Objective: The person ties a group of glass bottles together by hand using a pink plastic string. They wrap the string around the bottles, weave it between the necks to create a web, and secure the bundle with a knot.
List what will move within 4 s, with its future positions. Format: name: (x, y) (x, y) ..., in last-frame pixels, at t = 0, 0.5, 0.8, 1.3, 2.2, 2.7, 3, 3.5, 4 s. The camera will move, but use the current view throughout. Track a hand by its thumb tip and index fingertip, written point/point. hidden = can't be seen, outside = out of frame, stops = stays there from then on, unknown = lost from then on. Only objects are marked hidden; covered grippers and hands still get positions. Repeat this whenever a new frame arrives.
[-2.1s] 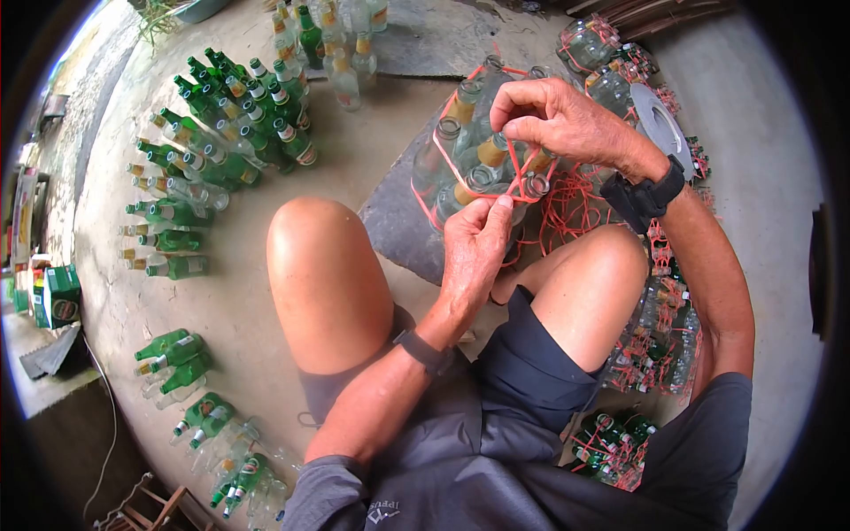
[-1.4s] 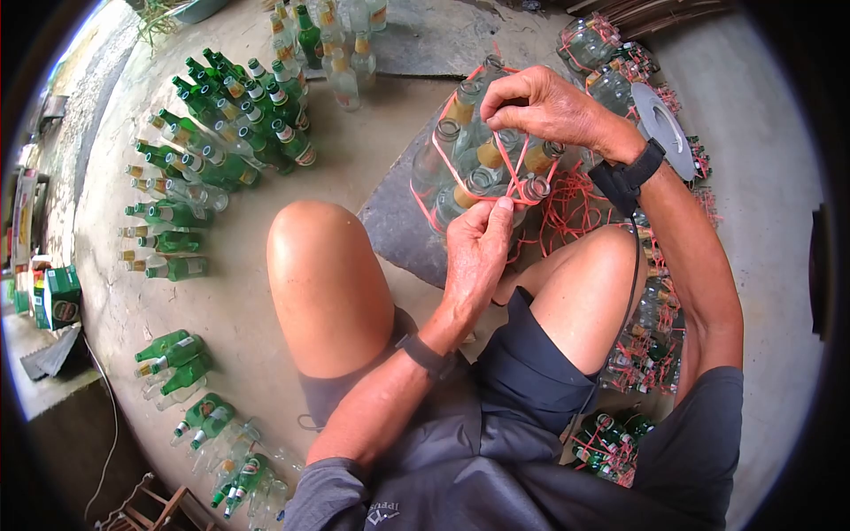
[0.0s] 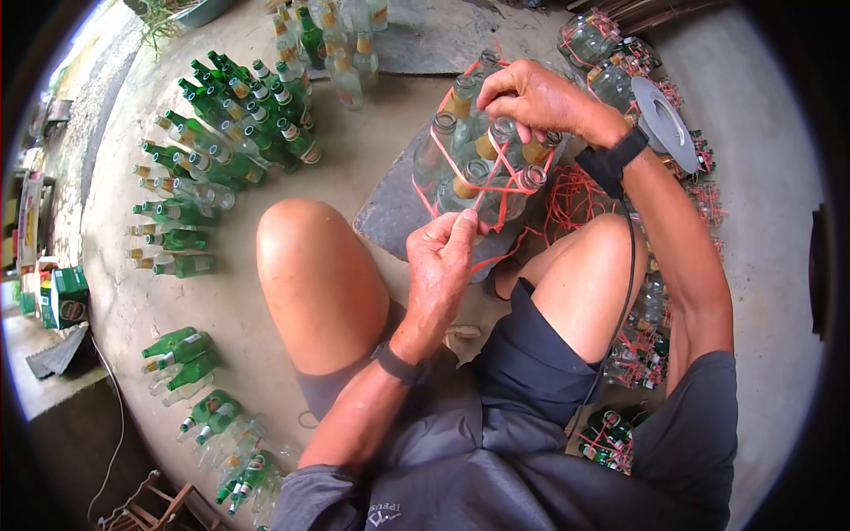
left hand: (473, 211)/(486, 234) (467, 215)/(483, 236) (464, 227)/(475, 255) (492, 194)/(496, 200) (487, 202)/(491, 215) (489, 200)/(493, 212) (488, 198)/(490, 206) (484, 201)/(484, 215) (489, 198)/(489, 210)
right hand: (494, 115)/(487, 113) (484, 217)/(485, 225) (473, 208)/(474, 229) (485, 231)/(489, 237) outside unknown

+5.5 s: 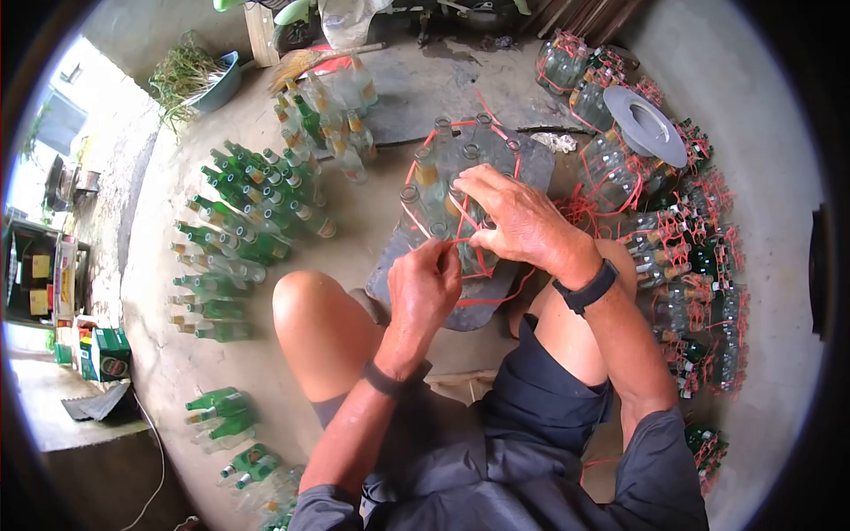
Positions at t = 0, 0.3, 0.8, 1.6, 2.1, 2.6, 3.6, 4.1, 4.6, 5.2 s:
pink plastic string: (460, 236) (459, 237) (465, 231) (462, 223) (456, 227) (461, 230) (470, 231) (447, 245) (439, 240) (439, 239)
left hand: (450, 249)/(447, 249) (451, 251)/(446, 255) (450, 238)/(442, 243) (447, 201)/(444, 202) (425, 216)/(429, 215) (427, 228)/(428, 230) (436, 246)/(437, 242) (433, 249)/(434, 254) (431, 237)/(429, 252) (433, 237)/(433, 252)
right hand: (482, 236)/(464, 184) (484, 236)/(465, 186) (483, 234)/(465, 189) (489, 227)/(472, 192) (484, 229)/(469, 192) (490, 227)/(464, 189) (496, 221)/(461, 191) (492, 220)/(460, 190) (454, 224)/(434, 226) (465, 231)/(449, 240)

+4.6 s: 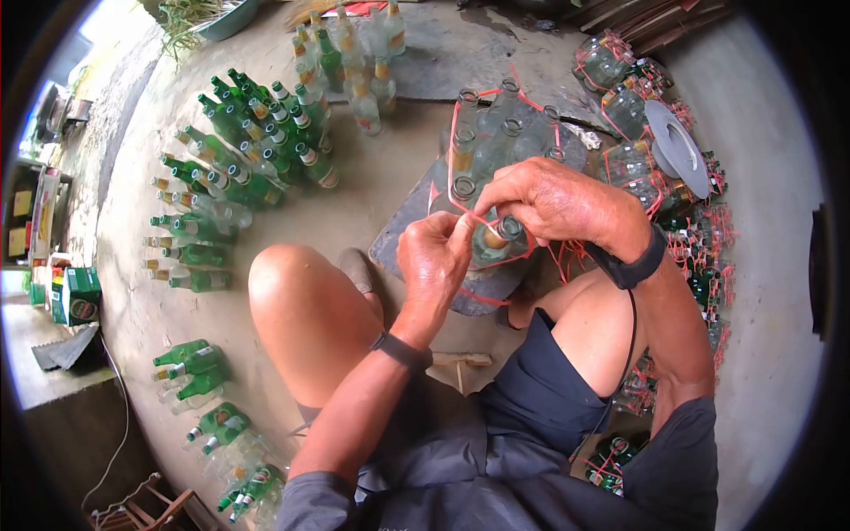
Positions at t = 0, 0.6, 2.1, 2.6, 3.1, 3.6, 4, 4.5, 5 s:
pink plastic string: (481, 220) (479, 219) (496, 214) (500, 212) (500, 204) (498, 205) (496, 205) (495, 207) (486, 212)
left hand: (469, 214)/(460, 229) (471, 214)/(465, 230) (487, 219)/(488, 223) (487, 218)/(491, 222) (486, 218)/(489, 227) (484, 216)/(493, 225) (485, 214)/(494, 220) (481, 215)/(488, 225) (464, 228)/(468, 236)
right hand: (509, 208)/(484, 205) (515, 217)/(493, 223) (516, 196)/(517, 184) (524, 188)/(534, 176) (526, 168)/(532, 157) (520, 159)/(520, 154) (514, 154)/(516, 166) (517, 155)/(507, 153) (528, 152)/(516, 146)

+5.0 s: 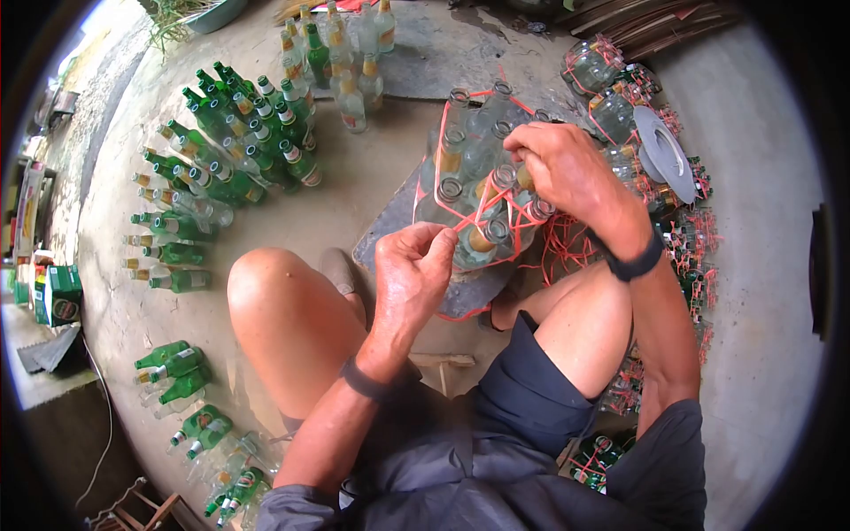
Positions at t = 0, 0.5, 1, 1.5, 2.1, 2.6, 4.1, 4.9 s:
left hand: (454, 232)/(456, 240) (441, 229)/(443, 234) (438, 227)/(437, 233) (420, 243)/(417, 254) (303, 300)/(316, 212) unknown
right hand: (520, 157)/(508, 150) (481, 230)/(488, 208) (488, 236)/(492, 232) (433, 236)/(417, 254) (429, 228)/(423, 254) (434, 236)/(439, 262) (433, 240)/(431, 263) (437, 244)/(437, 256)

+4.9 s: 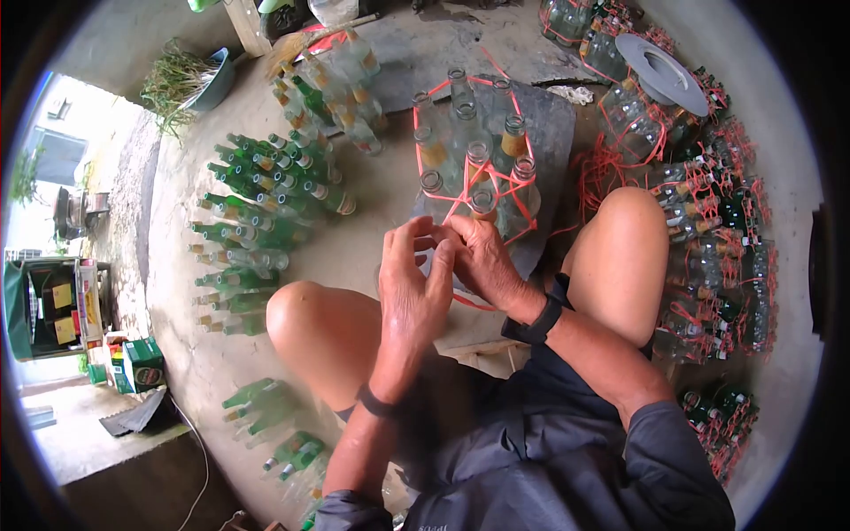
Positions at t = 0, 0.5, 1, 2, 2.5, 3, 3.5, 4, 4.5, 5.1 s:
left hand: (447, 242)/(427, 219) (450, 210)/(456, 215) (435, 208)/(435, 201) (440, 180)/(432, 181) (436, 180)/(428, 187) (442, 175)/(429, 180) (438, 178)/(429, 179) (439, 173)/(431, 174) (440, 163)/(427, 164) (440, 164)/(426, 166)
right hand: (440, 231)/(446, 242) (439, 240)/(437, 239) (484, 228)/(502, 216) (536, 211)/(534, 176) unknown

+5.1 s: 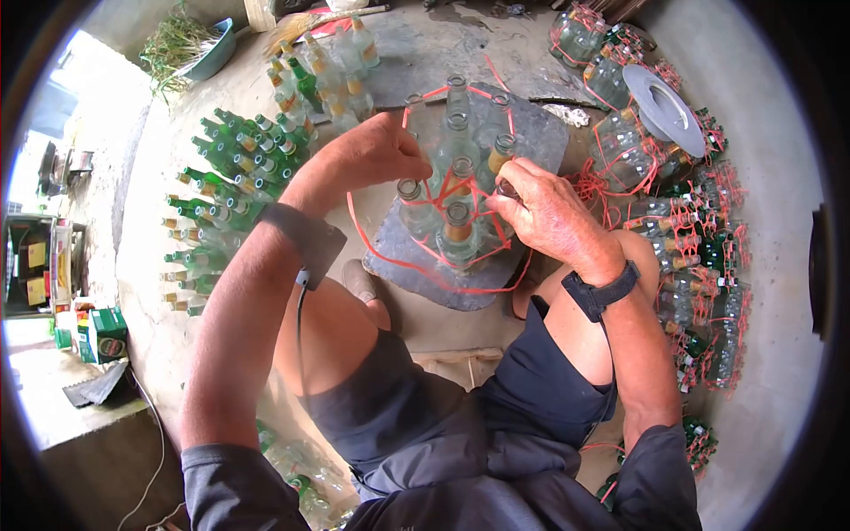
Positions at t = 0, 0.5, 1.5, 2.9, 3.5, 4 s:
pink plastic string: (438, 200) (459, 214) (463, 216) (427, 221) stops
bundle of clear glass bottles: (457, 170) (439, 171) (435, 176) (432, 181) (421, 183) (408, 182)
left hand: (423, 173)/(408, 173) (436, 197)/(425, 203) (423, 217)/(420, 216) (411, 230)/(411, 225) (419, 223)/(423, 225) (420, 212)/(420, 228)
right hand: (497, 201)/(509, 184) (499, 173)/(499, 158) (497, 172)/(494, 155) (494, 169)/(486, 147) (493, 158)/(477, 134) (441, 205)/(423, 209)

